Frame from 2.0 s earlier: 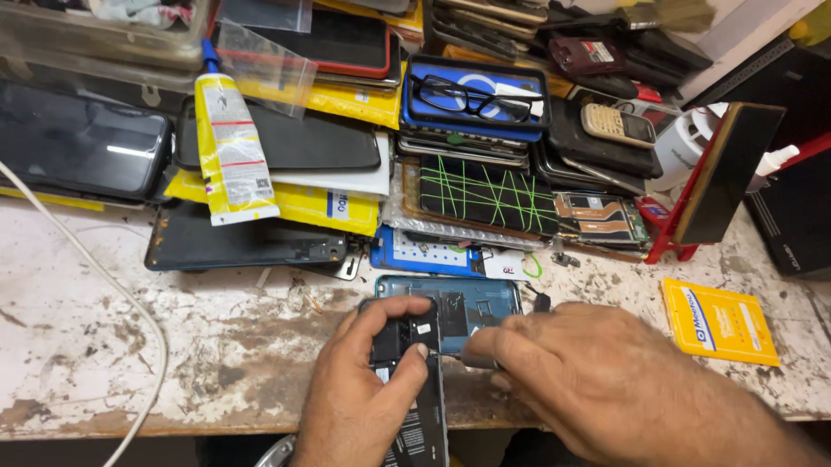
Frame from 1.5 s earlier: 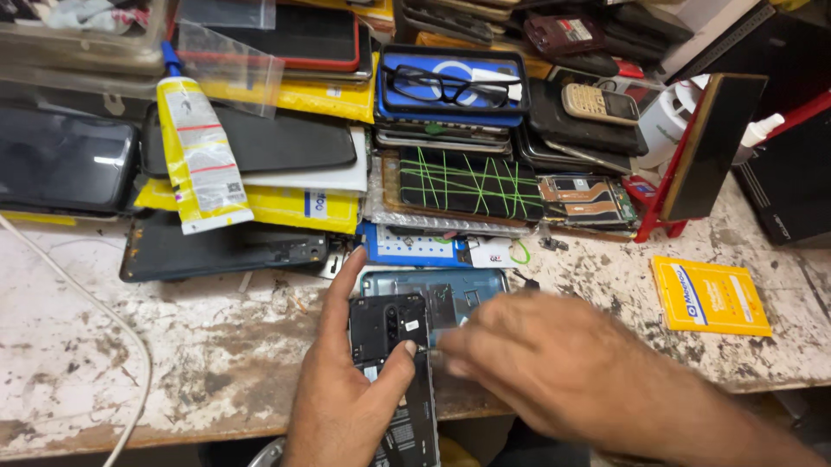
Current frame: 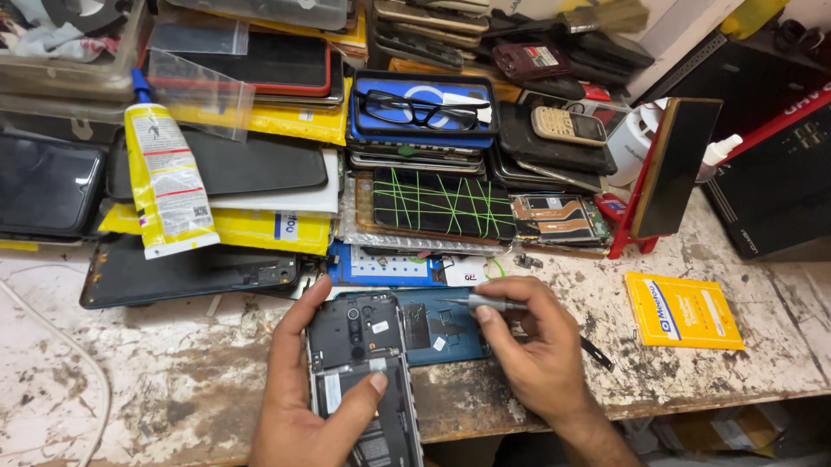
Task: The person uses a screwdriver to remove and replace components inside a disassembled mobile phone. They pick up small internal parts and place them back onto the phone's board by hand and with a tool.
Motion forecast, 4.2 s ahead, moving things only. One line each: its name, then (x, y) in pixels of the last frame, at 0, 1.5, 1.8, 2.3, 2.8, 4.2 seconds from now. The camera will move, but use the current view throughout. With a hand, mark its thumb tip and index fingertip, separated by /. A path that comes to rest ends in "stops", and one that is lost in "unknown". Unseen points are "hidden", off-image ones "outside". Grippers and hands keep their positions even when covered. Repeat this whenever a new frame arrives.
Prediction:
opened black smartphone: (366, 387) (382, 396) (382, 400) (398, 407) (403, 406) (394, 414)
silver precision screwdriver: (493, 302) (453, 370) (474, 355) (427, 356) (415, 351) (398, 322)
left hand: (373, 378)/(323, 283) (394, 361)/(399, 350) (370, 347)/(332, 282) (374, 354)/(376, 308) stops
right hand: (485, 315)/(485, 293) (467, 386)/(479, 370) (485, 372)/(502, 356) (441, 370)/(448, 354) (431, 370)/(426, 352) (417, 371)/(386, 326)

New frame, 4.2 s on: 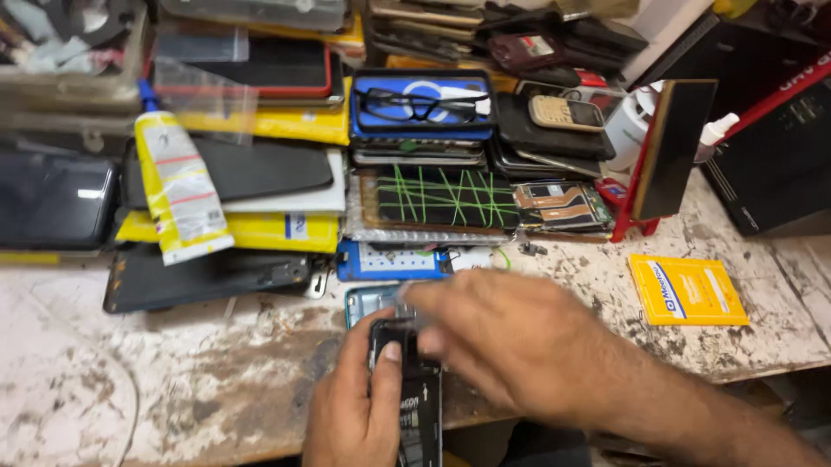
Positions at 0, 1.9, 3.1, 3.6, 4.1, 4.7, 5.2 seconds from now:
opened black smartphone: (412, 402) (383, 399) (397, 371) (399, 369) (402, 369) (402, 369) (413, 375)
silver precision screwdriver: (413, 311) hidden (517, 289) (506, 290) (511, 289) (493, 300) (515, 309)
left hand: (391, 349)/(390, 307) (354, 346)/(356, 308) (393, 358)/(371, 290) (398, 357)/(378, 288) (398, 355)/(380, 290) (397, 354)/(382, 292) (421, 340)/(418, 307)

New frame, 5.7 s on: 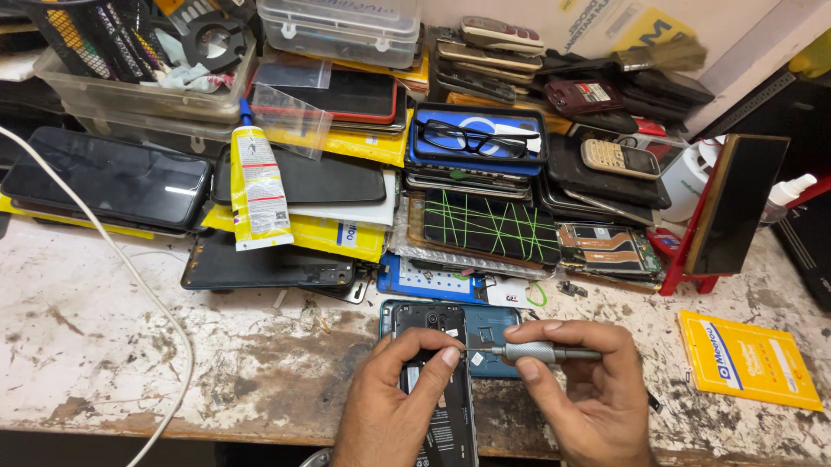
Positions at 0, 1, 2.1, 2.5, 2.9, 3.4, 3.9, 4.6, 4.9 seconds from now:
silver precision screwdriver: (538, 352) (542, 329) (519, 327) (522, 316) (505, 310) (509, 311) (512, 312) (526, 366) (506, 386)
left hand: (452, 354)/(454, 342) (453, 389)/(460, 379) (454, 388)/(460, 379) (448, 387)/(455, 378) (442, 386)/(447, 373) (441, 385)/(447, 376) (440, 384)/(448, 371) (438, 376)/(439, 372) (435, 376)/(440, 372)
right hand: (527, 364)/(555, 331) (532, 346)/(551, 314) (521, 345)/(513, 313) (516, 338)/(495, 285) (513, 333)/(505, 306) (512, 333)/(503, 304) (504, 333)/(500, 305) (536, 388)/(545, 360) (517, 401)/(531, 381)

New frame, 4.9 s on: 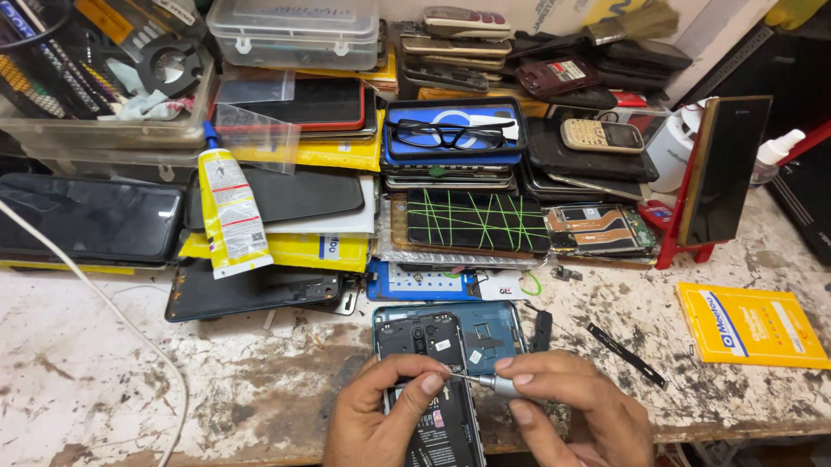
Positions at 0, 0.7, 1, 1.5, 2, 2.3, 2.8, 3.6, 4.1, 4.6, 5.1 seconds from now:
silver precision screwdriver: (504, 385) (506, 378) (477, 395) (460, 393) (454, 386) (465, 388) hidden hidden hidden hidden (629, 307)
left hand: (434, 380)/(439, 374) (444, 383)/(428, 318) (445, 397)/(405, 290) (451, 396)/(405, 287) (451, 397)/(398, 286) (454, 392)/(393, 288) (457, 393)/(397, 289) (455, 395)/(397, 290) (454, 394)/(394, 292) (451, 393)/(390, 291) (425, 370)/(351, 291)
right hand: (516, 399)/(528, 378) (518, 389)/(530, 369) (493, 406)/(500, 390) (480, 415)/(476, 395) (476, 416)/(470, 370) (487, 420)/(482, 378) (484, 428)/(449, 381) (461, 425)/(427, 372) (453, 411)/(429, 367) (461, 415)/(437, 376) (630, 317)/(625, 295)

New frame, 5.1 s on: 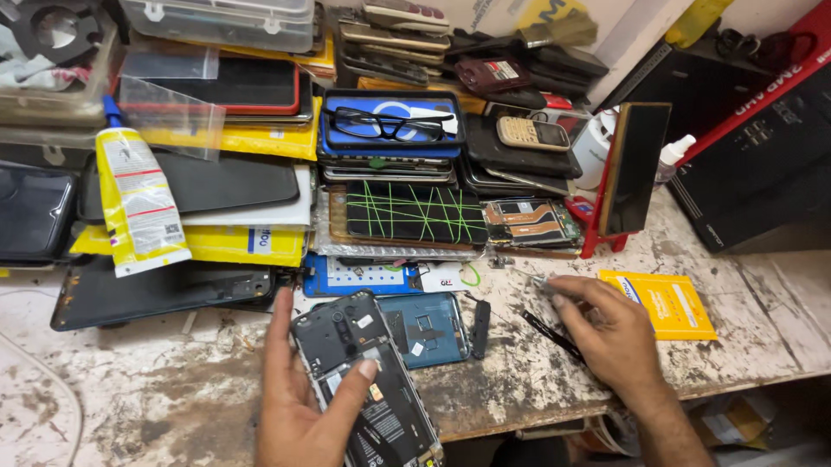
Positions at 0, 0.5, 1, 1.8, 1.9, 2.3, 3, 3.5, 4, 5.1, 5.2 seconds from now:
opened black smartphone: (366, 385) (359, 381) (356, 375) (343, 363) (343, 364) (341, 361) (339, 361) (342, 362) (340, 359) (334, 363) (358, 365)
small black speaker cover: (480, 328) (485, 332) (530, 282) (493, 359) (476, 376) (421, 409) (473, 401) (415, 415) (405, 413) (414, 401) (444, 376)
left hand: (366, 366)/(285, 287) (356, 365)/(272, 292) (352, 362)/(266, 289) (342, 364)/(230, 303) (341, 363)/(229, 304) (339, 365)/(229, 306) (338, 365)/(228, 306) (336, 364)/(230, 305) (335, 364)/(231, 303) (316, 378)/(238, 327) (303, 366)/(275, 315)
right hand: (560, 302)/(555, 283) (497, 338)/(477, 314) (537, 291)/(532, 293) (490, 377)/(490, 337) (476, 385)/(480, 335) (443, 392)/(461, 363) (500, 383)/(518, 361) (438, 399)/(454, 375) (424, 398)/(437, 369) (432, 378)/(426, 342) (446, 356)/(439, 323)

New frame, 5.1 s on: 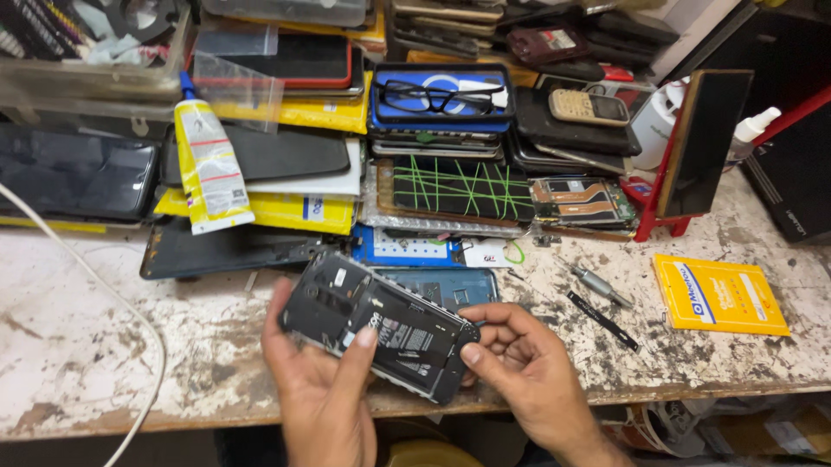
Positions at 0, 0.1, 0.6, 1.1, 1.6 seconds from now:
opened black smartphone: (379, 327) (402, 330) (445, 408) (433, 412) (389, 381)
small black speaker cover: (456, 365) (485, 342) (459, 349) (435, 367) (382, 315)
left hand: (362, 338)/(293, 287) (352, 324)/(326, 277) (443, 359)/(454, 342) (415, 372)/(420, 346) (363, 330)/(379, 317)
right hand: (472, 349)/(467, 314) (487, 328)/(481, 297) (489, 346)/(473, 329) (492, 372)/(485, 355) (591, 287)/(602, 277)

